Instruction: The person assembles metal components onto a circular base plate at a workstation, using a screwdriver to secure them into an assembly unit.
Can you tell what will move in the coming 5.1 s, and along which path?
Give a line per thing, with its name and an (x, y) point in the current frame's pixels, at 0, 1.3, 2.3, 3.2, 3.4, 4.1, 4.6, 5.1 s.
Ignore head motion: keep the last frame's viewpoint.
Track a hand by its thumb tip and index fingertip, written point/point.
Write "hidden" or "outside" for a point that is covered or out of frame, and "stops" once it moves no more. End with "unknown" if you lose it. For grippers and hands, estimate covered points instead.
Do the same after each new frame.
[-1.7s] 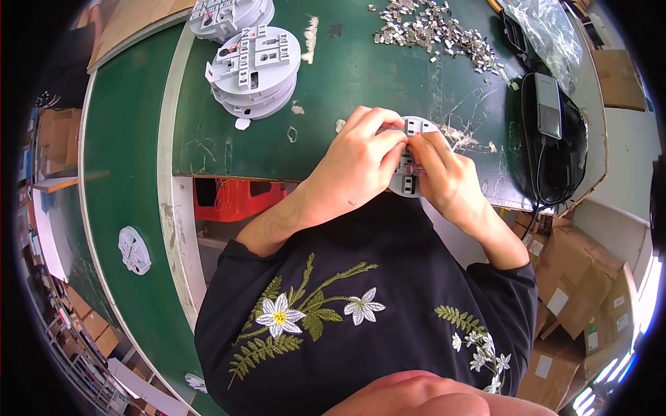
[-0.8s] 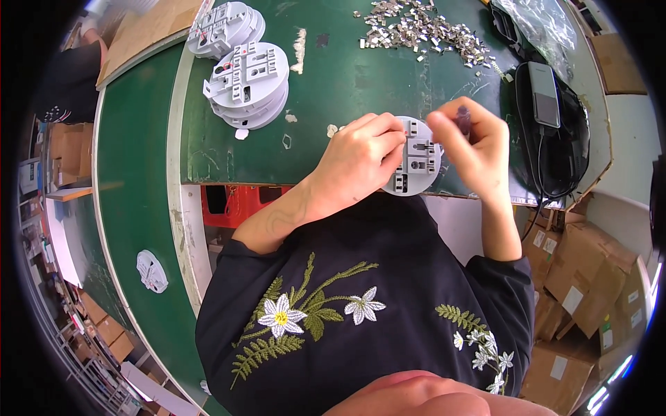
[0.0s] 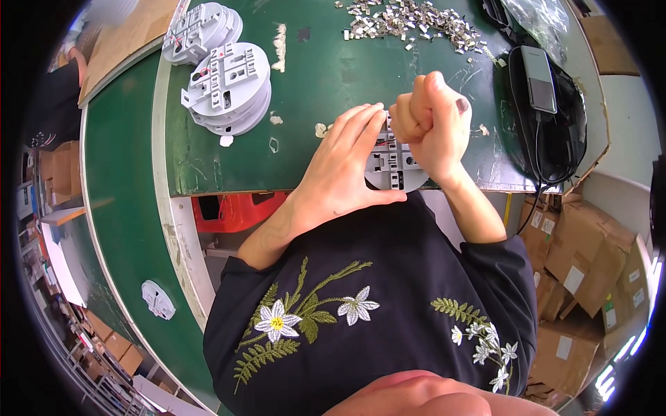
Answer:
round gray plastic base plate: (395, 154) (148, 261) stops
round gray plastic base plate: (228, 79) (228, 79) (392, 141) (405, 140) (403, 140) (398, 138) (395, 135) (391, 136)
small screwdriver with translucent purple handle: (459, 107) (441, 88) (447, 83) (445, 103) (443, 103) (426, 123) (417, 127) (418, 134)
small metal clip: hidden hidden (415, 77) (409, 117) (408, 117) hidden hidden hidden
left hand: (398, 192)/(385, 114) (248, 99)/(189, 67) (407, 179)/(373, 108) (397, 128)/(400, 119) (397, 128)/(400, 119) (386, 126)/(393, 117) (385, 121)/(392, 115) (385, 133)/(391, 117)
right hand: (422, 78)/(427, 124) (408, 81)/(407, 86) (422, 88)/(414, 76) (423, 119)/(418, 117) (422, 120)/(416, 117) (415, 128)/(410, 122) (414, 131)/(409, 119) (407, 133)/(402, 125)

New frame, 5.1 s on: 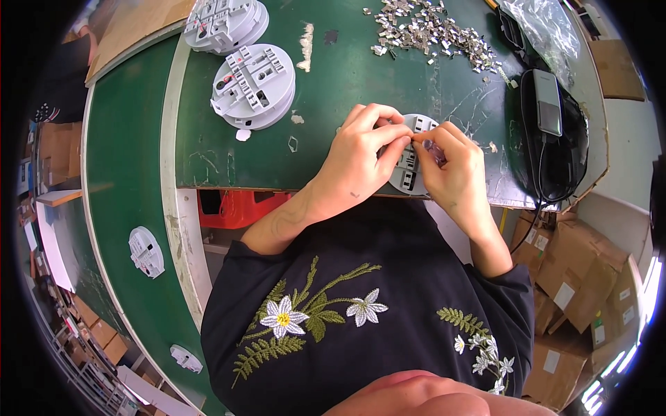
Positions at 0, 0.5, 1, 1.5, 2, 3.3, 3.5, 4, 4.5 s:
round gray plastic base plate: (412, 154) (426, 168) (432, 157) (428, 150) (421, 154) (156, 101) stops
round gray plastic base plate: (253, 81) (253, 81) (253, 81) (253, 81) (253, 81) (276, 61) (272, 56) (397, 125) (416, 133)
small screwdriver with translucent purple handle: (434, 152) (513, 116) (519, 111) (495, 111) (477, 125) (474, 90) (451, 79) (452, 74) (458, 104)
small metal clip: hidden hidden hidden hidden hidden hidden hidden (429, 71) (422, 115)
left hand: (402, 148)/(409, 133) (412, 166)/(416, 135) (414, 149)/(421, 142) (417, 191)/(416, 124) (413, 194)/(414, 119) (288, 84)/(250, 41) (304, 85)/(263, 32) (403, 163)/(396, 92) (414, 130)/(418, 115)
right hand: (423, 149)/(419, 142) (480, 109)/(481, 136) (499, 87)/(502, 132) (473, 88)/(472, 134) (443, 96)/(448, 135) (452, 81)/(450, 90) (436, 79)/(432, 73) (438, 79)/(434, 73) (428, 114)/(427, 115)

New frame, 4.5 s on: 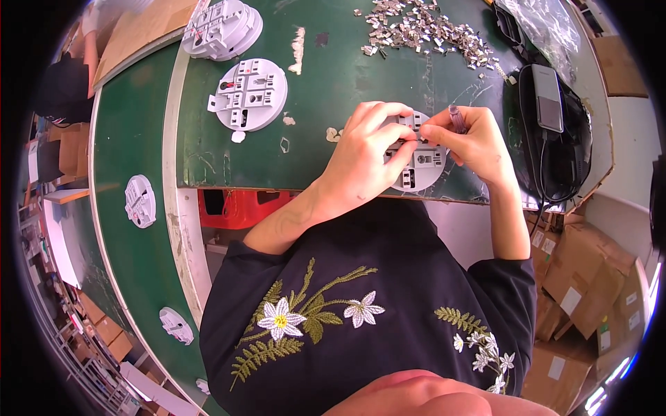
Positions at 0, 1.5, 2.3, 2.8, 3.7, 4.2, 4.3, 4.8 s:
round gray plastic base plate: (413, 152) (410, 149) (405, 153) (409, 155) (426, 160) (424, 157) (421, 155) (416, 152)
small screwdriver with translucent purple handle: (457, 120) (451, 124) (424, 145) (422, 153) (467, 119) (507, 112) (499, 107) (461, 116)
left hand: (410, 151)/(414, 135) (404, 139)/(409, 131) (397, 140)/(403, 131) (397, 139)/(403, 129) (404, 139)/(415, 135) (416, 189)/(412, 116) stops
right hand: (425, 132)/(424, 132) (426, 134)/(423, 132) (426, 145)/(414, 133) (426, 148)/(410, 132) (447, 109)/(440, 118) (475, 74)/(475, 129) (466, 73)/(469, 127) (421, 92)/(426, 130)

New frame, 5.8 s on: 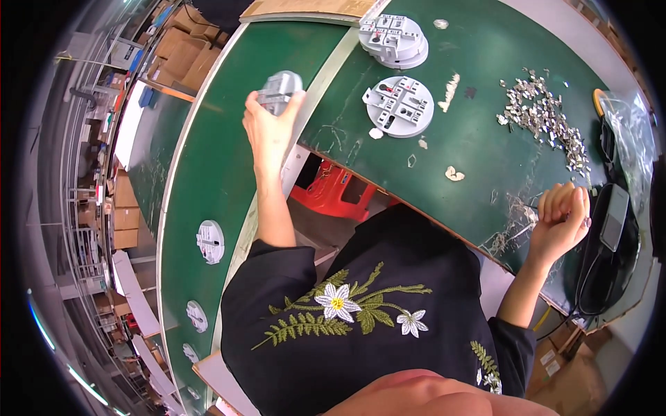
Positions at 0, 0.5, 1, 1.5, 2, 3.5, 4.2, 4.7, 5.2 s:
round gray plastic base plate: (279, 94) (280, 166) stops
round gray plastic base plate: (401, 106) (415, 116) (473, 183) (491, 201) (502, 224) (501, 216) (497, 212) (507, 206) (504, 210)
small screwdriver with translucent purple handle: (572, 219) (535, 178) (528, 154) (541, 170) (550, 201) (523, 208) (500, 210) (551, 205) (566, 203)
small metal clip: hidden hidden hidden (526, 157) (528, 187) (508, 197) hidden hidden hidden
left hand: (294, 95)/(258, 96) (418, 150)/(405, 83) (463, 217)/(483, 150) (476, 238)/(496, 169) (494, 223)/(500, 189) (496, 197)/(506, 194) (492, 196)/(504, 192) (499, 195)/(508, 191) (496, 196)/(504, 197)
right hand: (574, 188)/(566, 214) (522, 171)/(522, 168) (515, 154)/(521, 147) (528, 168)/(528, 160) (528, 198)/(526, 189) (516, 208)/(515, 203) (508, 219)/(503, 200) (527, 203)/(526, 189) (547, 189)/(538, 188)

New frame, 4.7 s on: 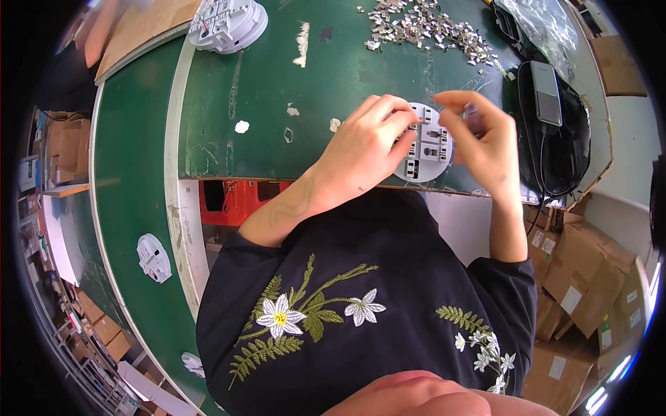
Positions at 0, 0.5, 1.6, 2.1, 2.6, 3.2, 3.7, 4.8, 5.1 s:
round gray plastic base plate: (419, 144) (418, 148) (408, 143) (410, 137) (274, 78) (150, 111) (150, 136) stops
round gray plastic base plate: (224, 21) (224, 21) (224, 21) (224, 21) (224, 21) (224, 21) outside (393, 132) (400, 135)
small screwdriver with translucent purple handle: (472, 119) (492, 113) (470, 85) (482, 96) (509, 107) (499, 104) (471, 86) (437, 51) (422, 78)
left hand: (406, 132)/(414, 124) (403, 134)/(412, 131) (409, 180)/(410, 110) (407, 177)/(409, 107) (245, 101)/(287, 73) (173, 108)/(138, 128) (248, 26)/(218, 3) (391, 174)/(404, 119) (395, 176)/(411, 118)
right hand: (443, 127)/(435, 113) (461, 105)/(449, 108) (434, 65)/(439, 100) (447, 68)/(451, 105) (533, 84)/(524, 118) (494, 78)/(496, 111) (440, 81)/(436, 81) (425, 58)/(417, 47) (415, 81)/(408, 71)

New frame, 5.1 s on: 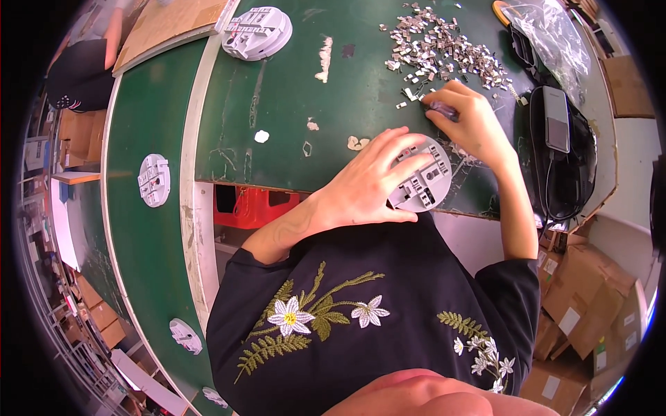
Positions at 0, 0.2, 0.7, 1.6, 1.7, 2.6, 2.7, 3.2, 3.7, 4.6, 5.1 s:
round gray plastic base plate: (416, 173) (415, 170) (424, 161) (416, 160) (415, 159) (406, 156) (404, 155) (401, 156) (400, 156) (407, 153) (420, 161)
small screwdriver with translucent purple handle: (443, 109) (453, 111) (479, 138) (459, 128) (457, 125) (427, 136) (424, 140) (417, 147) (422, 155) (491, 99) (492, 118)
small metal clip: hidden (433, 106) (437, 146) (425, 140) (423, 139) (403, 137) (402, 139) hidden hidden hidden hidden
left hand: (409, 211)/(429, 155) (410, 209)/(416, 139) (426, 195)/(400, 127) (408, 155)/(411, 137) (407, 149)/(410, 141) (395, 145)/(398, 136) (393, 145)/(396, 136) (389, 144)/(395, 138) (389, 146)/(392, 136) (395, 157)/(399, 136) (420, 200)/(419, 118)
right hand: (436, 112)/(429, 101) (442, 113)/(434, 106) (447, 149)/(443, 142) (431, 142)/(431, 140) (430, 139)/(429, 138) (416, 143)/(414, 137) (415, 146)/(412, 138) (416, 147)/(410, 140) (414, 152)/(404, 143) (444, 88)/(445, 116) (459, 97)/(468, 142)

